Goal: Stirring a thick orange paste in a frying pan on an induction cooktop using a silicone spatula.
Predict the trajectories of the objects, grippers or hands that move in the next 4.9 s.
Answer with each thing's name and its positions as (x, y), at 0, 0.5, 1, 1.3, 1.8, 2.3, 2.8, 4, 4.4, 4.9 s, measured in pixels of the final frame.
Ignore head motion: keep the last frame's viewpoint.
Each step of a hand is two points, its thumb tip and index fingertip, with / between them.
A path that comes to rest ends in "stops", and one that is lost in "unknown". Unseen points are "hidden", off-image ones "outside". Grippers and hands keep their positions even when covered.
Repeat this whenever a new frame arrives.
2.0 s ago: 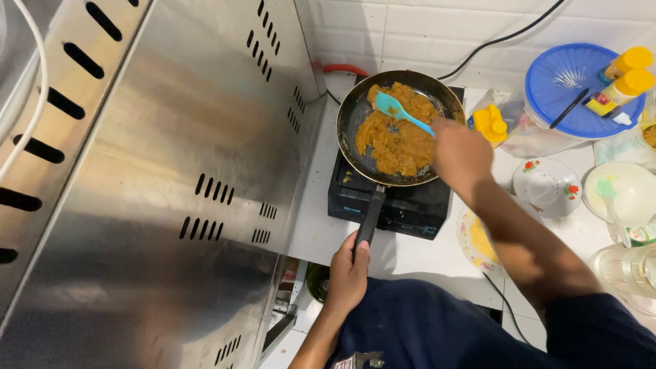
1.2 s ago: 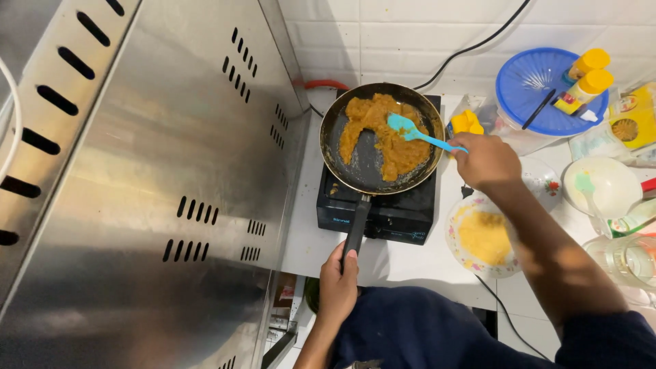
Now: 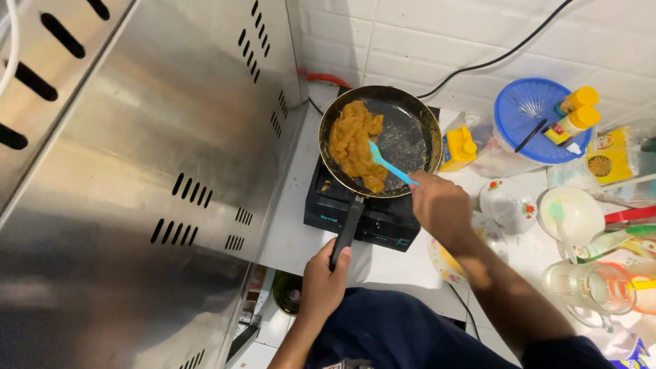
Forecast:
turquoise silicone spatula: (394, 169) (422, 134) (384, 154) (441, 140) (387, 179) (408, 163) (399, 173) (420, 149) (434, 110) (434, 135)
thick orange paste: (357, 144) (358, 147) (356, 161) (355, 160) (345, 155) (350, 149) (355, 153) (364, 157) stops
right hand: (417, 187)/(412, 180) (457, 157)/(450, 152) (429, 161)/(419, 158) (482, 152)/(477, 150) (412, 190)/(410, 187) (442, 180)/(436, 183) (435, 195)/(433, 189) (441, 176)/(438, 170) (493, 131)/(472, 116) (476, 126)/(465, 132)

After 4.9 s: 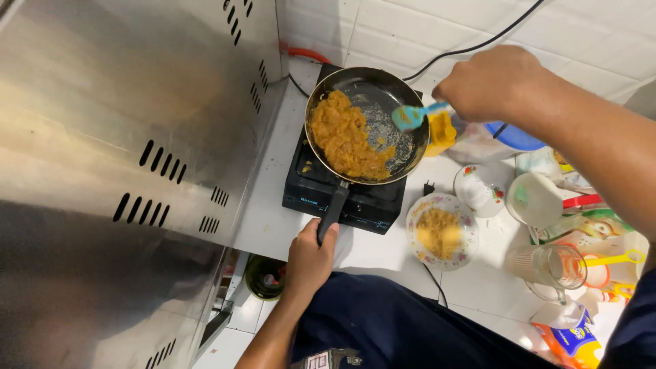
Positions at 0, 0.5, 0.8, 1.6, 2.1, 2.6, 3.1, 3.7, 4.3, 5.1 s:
turquoise silicone spatula: (423, 111) (434, 130) (431, 136) (362, 126) (364, 144) (375, 100) (390, 143) (375, 141) (399, 118) (378, 142)
thick orange paste: (347, 138) (347, 138) (347, 138) (345, 140) (347, 139) (351, 136) (361, 150) (357, 136) (364, 129) (353, 146)
right hand: (466, 102)/(453, 110) (470, 115)/(459, 124) (462, 118)/(451, 125) (403, 153)/(393, 143) (399, 154)/(388, 146) (405, 111)/(396, 106) (452, 122)/(422, 124) (422, 156)/(399, 144) (446, 142)/(423, 129) (446, 149)/(408, 140)

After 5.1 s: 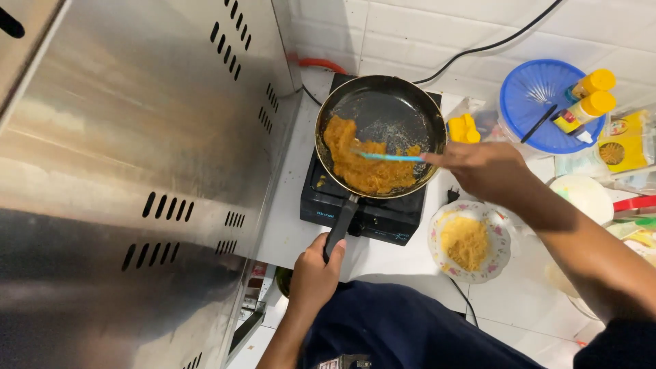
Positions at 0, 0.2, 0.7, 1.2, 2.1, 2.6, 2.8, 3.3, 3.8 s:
turquoise silicone spatula: (392, 157) (412, 156) (395, 138) (433, 148) (409, 157) (437, 128) (395, 145) (403, 160) (411, 121)
thick orange paste: (367, 162) (370, 161) (373, 140) (375, 134) (363, 130) (367, 133) (363, 133) (360, 135) (370, 136)
right hand: (465, 162)/(424, 154) (474, 170)/(438, 161) (452, 152)/(423, 142) (498, 139)/(468, 142) (448, 152)/(428, 149) (455, 139)/(469, 152) (434, 156)/(415, 145) (446, 164)/(432, 160) (430, 149)/(429, 144)

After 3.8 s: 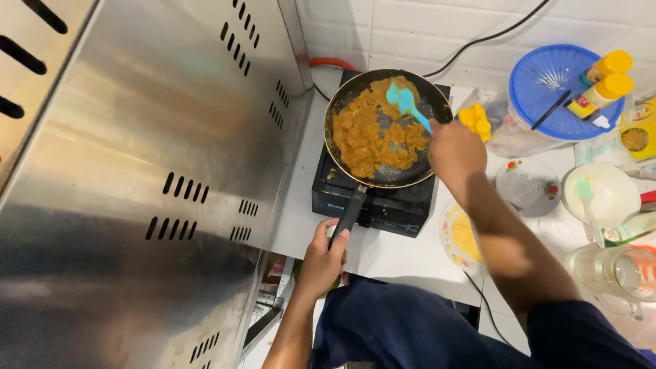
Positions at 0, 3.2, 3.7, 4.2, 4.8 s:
turquoise silicone spatula: (415, 112) hidden (410, 170) (410, 170) (465, 153)
thick orange paste: (375, 128) hidden (367, 154) (367, 154) (397, 116)
right hand: (433, 139)/(433, 134) (334, 325)/(334, 315) (374, 356)/(377, 337) (461, 198)/(482, 191) (521, 180)/(523, 181)

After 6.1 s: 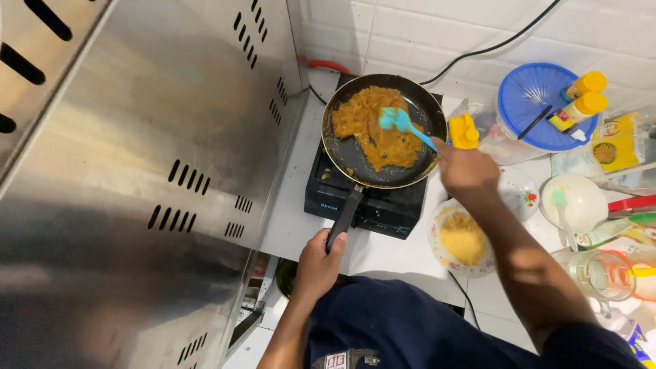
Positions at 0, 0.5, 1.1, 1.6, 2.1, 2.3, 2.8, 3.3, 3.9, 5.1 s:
turquoise silicone spatula: (413, 129) (395, 130) (405, 149) (396, 112) (446, 108) (408, 141) (389, 148) (385, 126) (400, 163) (406, 170)
thick orange paste: (377, 126) (374, 124) (373, 123) (372, 129) (376, 138) (370, 139) (365, 141) (368, 133) (370, 132) (377, 137)
left hand: (341, 235)/(344, 248) (342, 237)/(346, 250) (346, 236)/(350, 240) (347, 233)/(346, 246) (347, 232)/(344, 229) stops
right hand: (439, 158)/(434, 154) (429, 156)/(419, 145) (456, 166)/(437, 151) (426, 121)/(410, 113) (490, 132)/(472, 119) (434, 153)/(421, 143) (438, 171)/(412, 161) (419, 151)/(409, 147) (438, 167)/(423, 162) (441, 176)/(429, 169)

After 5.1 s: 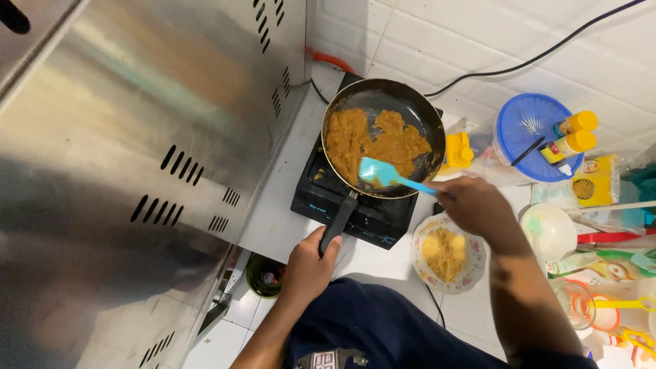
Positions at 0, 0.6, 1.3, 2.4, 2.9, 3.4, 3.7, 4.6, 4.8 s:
turquoise silicone spatula: (402, 180) (429, 130) (386, 116) (404, 119) (369, 145) (397, 173) (390, 159) (397, 184) (412, 146)
right hand: (435, 191)/(423, 182) (448, 161)/(439, 149) (425, 129)/(412, 121) (434, 150)/(422, 138) (404, 166)/(396, 161) (437, 181)/(422, 172) (425, 174)/(410, 165) (437, 199)/(419, 186) (453, 172)/(438, 159)

